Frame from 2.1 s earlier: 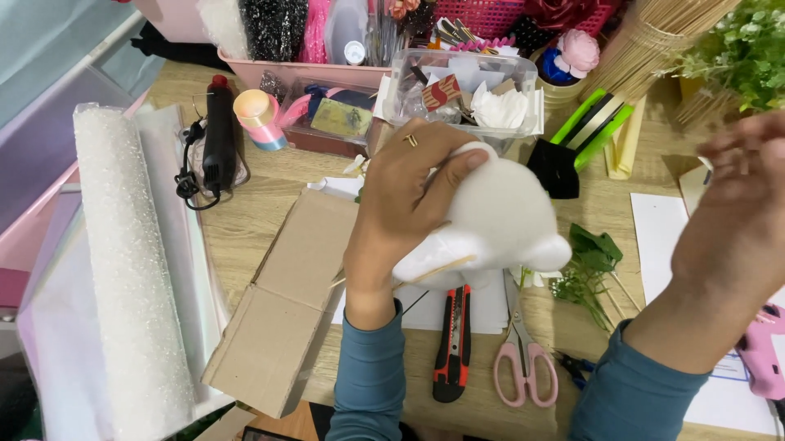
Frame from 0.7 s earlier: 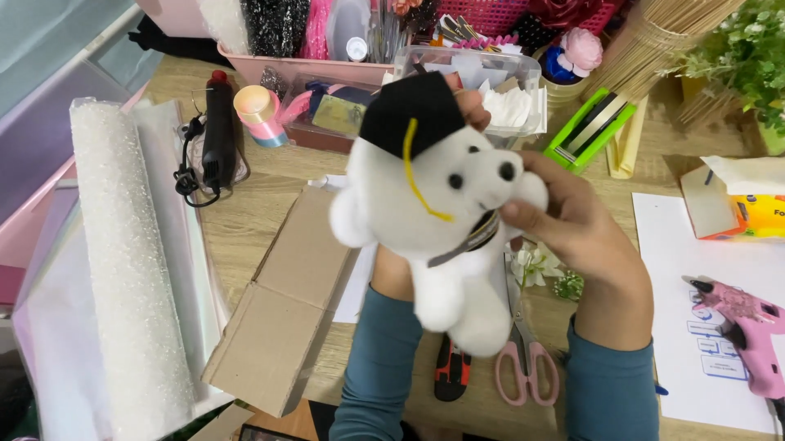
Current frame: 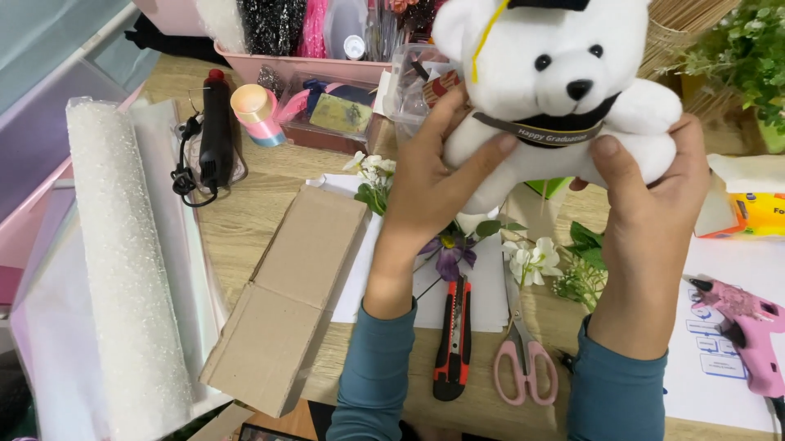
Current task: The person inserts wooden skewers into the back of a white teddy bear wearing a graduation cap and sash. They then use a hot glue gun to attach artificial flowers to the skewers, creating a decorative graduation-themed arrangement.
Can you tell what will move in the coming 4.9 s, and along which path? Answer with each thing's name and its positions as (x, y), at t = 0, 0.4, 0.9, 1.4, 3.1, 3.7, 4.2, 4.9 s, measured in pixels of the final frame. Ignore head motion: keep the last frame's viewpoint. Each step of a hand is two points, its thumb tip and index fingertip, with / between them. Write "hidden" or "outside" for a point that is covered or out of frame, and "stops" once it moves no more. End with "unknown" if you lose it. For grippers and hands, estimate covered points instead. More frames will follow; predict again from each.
white graduation teddy bear: (554, 104) (556, 99) (607, 106) (537, 94) (568, 102) (627, 125) (618, 120) (596, 127)
left hand: (507, 143)/(493, 78) (516, 142)/(484, 75) (543, 159)/(516, 85) (486, 130)/(462, 71) (515, 142)/(491, 75) (556, 168)/(547, 101) (543, 155)/(527, 95) (511, 130)/(513, 136)
right hand: (606, 137)/(637, 118) (619, 139)/(628, 132) (655, 147)/(656, 142) (714, 156)/(769, 116) (764, 140)/(715, 136) (673, 138)/(664, 153) (642, 177)/(694, 100) (632, 150)/(617, 156)

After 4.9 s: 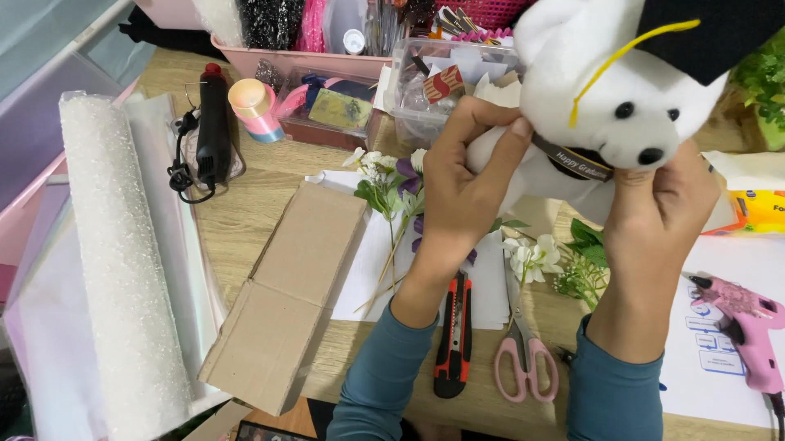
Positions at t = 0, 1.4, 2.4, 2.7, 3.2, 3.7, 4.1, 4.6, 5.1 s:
white graduation teddy bear: (601, 123) (616, 202) (551, 104) (584, 124) (580, 140) (594, 145) (597, 147) (598, 164) (619, 158)
left hand: (516, 125)/(518, 132) (520, 132)/(525, 145) (414, 107)/(444, 72) (552, 148)/(498, 75) (516, 126)/(506, 105) (505, 148)/(523, 130) (543, 141)/(547, 149) (526, 146)/(494, 139) (446, 125)/(488, 133)
right hand: (637, 146)/(621, 152) outside/(749, 195) (607, 173)/(624, 112) (681, 138)/(677, 130) (688, 143)/(676, 135) (706, 140)/(703, 136) (722, 146)/(722, 133) (719, 148)/(720, 133) (741, 147)/(746, 135)

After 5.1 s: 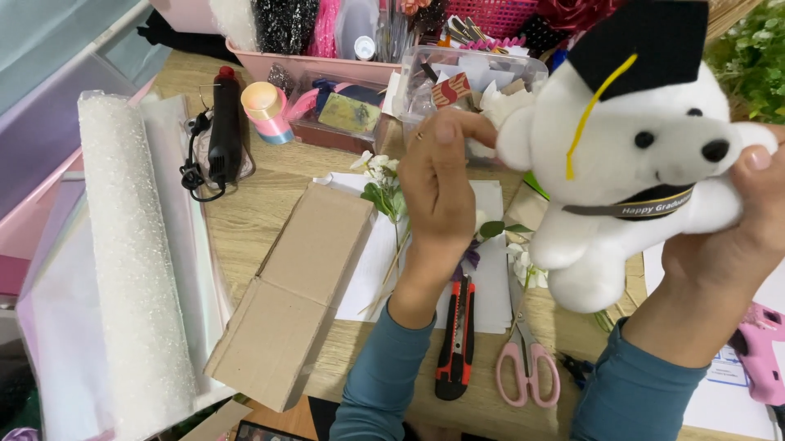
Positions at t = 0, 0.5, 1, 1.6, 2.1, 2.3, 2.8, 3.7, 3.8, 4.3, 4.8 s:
white graduation teddy bear: (626, 165) (621, 148) (589, 168) (630, 111) (550, 70) (544, 74) (506, 71) (575, 112) (568, 100) (585, 118) (542, 116)
left hand: (457, 129)/(497, 138) (446, 115)/(467, 107) (467, 110)/(486, 118) (543, 156)/(558, 125) (450, 103)/(478, 86) (464, 111)/(446, 68) (485, 117)/(489, 76) (485, 139)/(492, 129) (477, 137)/(488, 132) (491, 140)/(503, 137) (470, 138)/(470, 155)
right hand: (747, 157)/(752, 145) (743, 149)/(747, 141) (713, 158)/(721, 141) (769, 144)/(738, 100) (604, 158)/(605, 133) (604, 151)/(605, 145) (551, 176)/(563, 161) (658, 131)/(684, 64) (728, 128)/(769, 73) outside (758, 149)/outside

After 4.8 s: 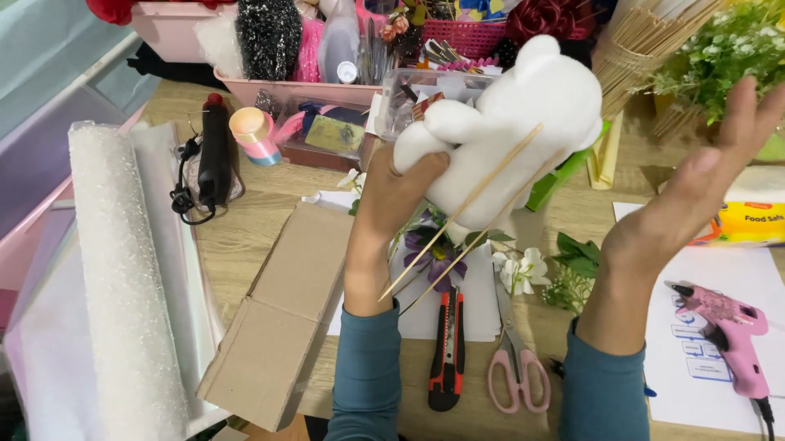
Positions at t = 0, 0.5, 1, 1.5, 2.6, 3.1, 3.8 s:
white graduation teddy bear: (509, 135) (505, 140) (525, 149) (512, 150) (584, 117) (582, 148) (543, 199)
left hand: (444, 156)/(446, 172) (450, 163)/(433, 183) (470, 170)/(445, 192) (460, 168)/(442, 189) (515, 160)/(497, 99) (518, 184)/(523, 128) (446, 153)/(482, 140)
right hand: (697, 161)/(755, 97) (627, 163)/(641, 99) (580, 178)/(596, 110) (617, 197)/(568, 129) (618, 169)/(640, 127) (611, 199)/(649, 155) (605, 180)/(619, 160)

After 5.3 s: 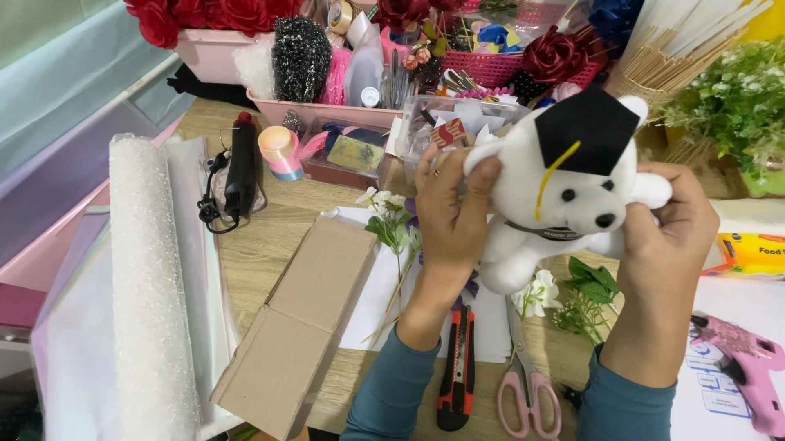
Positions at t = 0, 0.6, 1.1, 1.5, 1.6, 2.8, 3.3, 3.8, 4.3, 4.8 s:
white graduation teddy bear: (562, 196) (561, 194) (546, 190) (530, 204) (545, 201) (591, 260) (567, 303) (625, 301) (482, 272) (482, 272)
white artificial rose with leafy stem: hidden hidden hidden hidden hidden (463, 261) (464, 260) (469, 240) (497, 221) (638, 294)
purple artificial flower on skewer: (466, 289) (466, 289) (466, 289) (466, 289) (466, 289) (466, 289) (466, 289) (464, 313) (469, 327) (469, 327)
left hand: (495, 168)/(485, 189) (487, 172)/(492, 142) (510, 175)/(497, 143) (456, 155)/(462, 180) (460, 153)/(476, 161) (408, 344)/(403, 329) (385, 329)/(391, 320) (397, 332)/(407, 326) (472, 373)/(479, 354) (576, 408)/(590, 410)
right hand: (631, 208)/(630, 177) (629, 208)/(632, 178) (622, 202)/(625, 174) (619, 212)/(610, 181) (627, 207)/(624, 180) (653, 299)/(644, 272) (629, 356)/(628, 326) (678, 357)/(668, 327) (587, 351)/(580, 323) (743, 388)/(768, 387)

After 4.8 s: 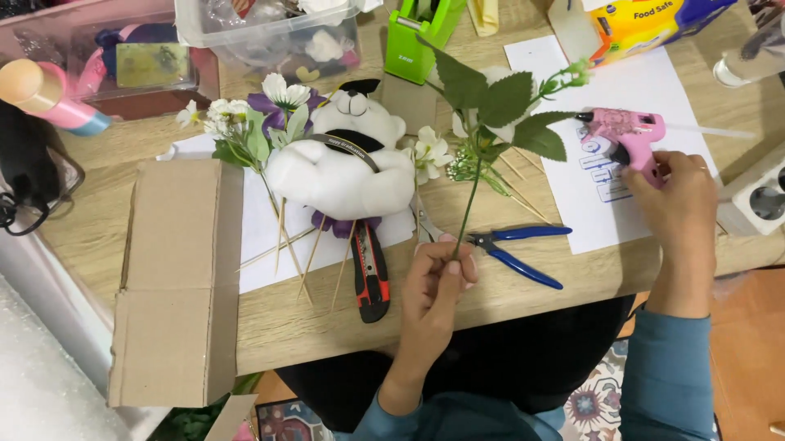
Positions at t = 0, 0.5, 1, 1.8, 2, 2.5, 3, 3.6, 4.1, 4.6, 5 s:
white artificial rose with leafy stem: (497, 116) (472, 114) (513, 127) (516, 131) (515, 130) (517, 128) (519, 130) (519, 129) (511, 120) (482, 112) (508, 112)
pink hot glue gun: (629, 135) (709, 233) (614, 226) (607, 223) (608, 224) (599, 228) (591, 219) (587, 220) (597, 220) (554, 238) (538, 204)
left hand: (455, 263)/(470, 258) (448, 257)/(457, 257) (456, 270)/(468, 260) (455, 271)/(465, 262) (455, 270)/(467, 260) (446, 263)/(457, 250) (435, 261)/(442, 244) (439, 259)/(445, 248) (451, 263)/(457, 261) (442, 243)/(454, 241) (463, 251)/(475, 245)
right hand: (626, 172)/(649, 162) (751, 220)/(723, 181) (563, 257)/(562, 238) (560, 252)/(562, 242) (560, 254)/(561, 243) (560, 240)/(569, 214) (562, 236)/(562, 224) (558, 236)/(560, 231) (560, 255)/(558, 220) (518, 254)/(526, 229) (508, 237)/(523, 231)

